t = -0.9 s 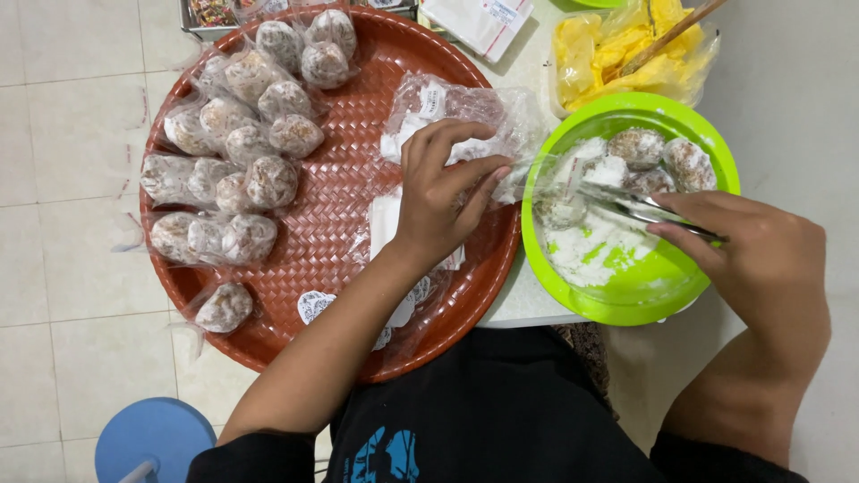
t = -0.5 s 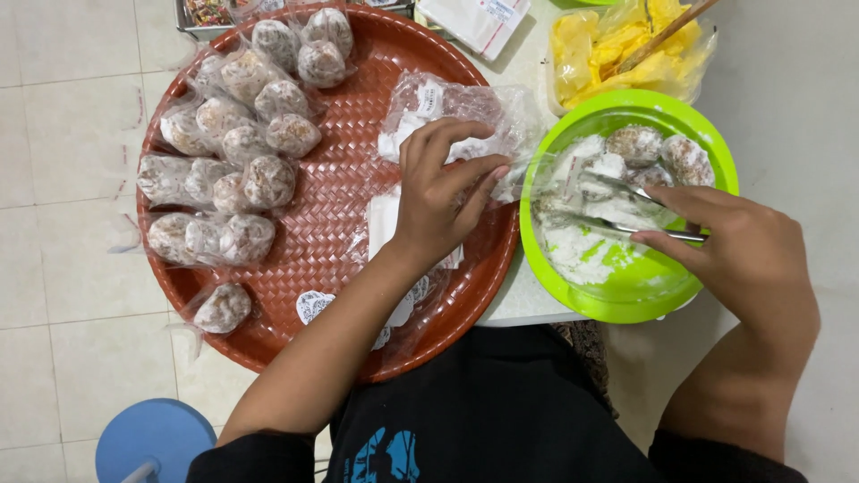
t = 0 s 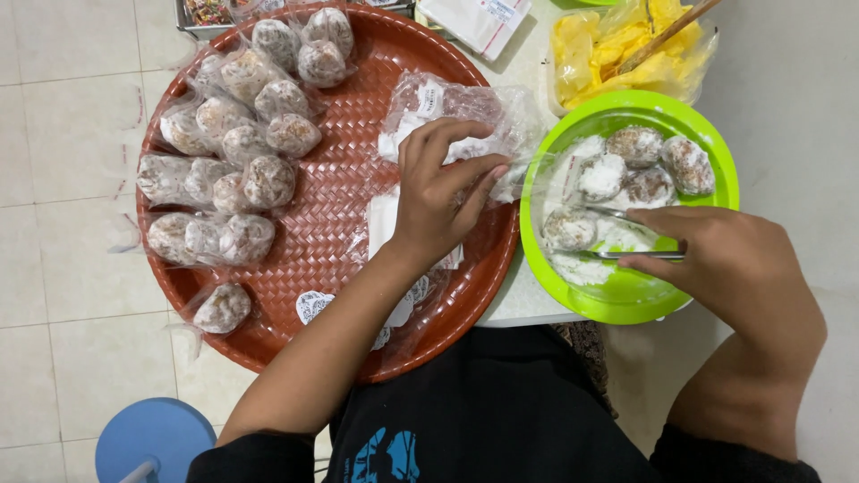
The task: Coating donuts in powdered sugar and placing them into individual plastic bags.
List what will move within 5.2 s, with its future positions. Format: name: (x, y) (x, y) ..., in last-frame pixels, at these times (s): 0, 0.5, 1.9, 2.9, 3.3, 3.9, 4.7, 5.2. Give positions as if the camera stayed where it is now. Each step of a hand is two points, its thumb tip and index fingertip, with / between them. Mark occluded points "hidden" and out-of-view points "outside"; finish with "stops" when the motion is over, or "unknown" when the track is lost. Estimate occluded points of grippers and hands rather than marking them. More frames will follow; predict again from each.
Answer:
metal tongs: (620, 237) (602, 187) (645, 229) (662, 241) (640, 243) (637, 253) (633, 239) (633, 244)
sugar-coated donut ball: (568, 229) (569, 229) (566, 230) (567, 228) (567, 235) (568, 247) stops
right hand: (629, 262)/(639, 215) (607, 210)/(623, 178) (663, 245)/(654, 223) (670, 260)/(674, 221) (646, 259)/(639, 234) (644, 269)/(634, 243) (642, 253)/(635, 224) (640, 257)/(631, 227)

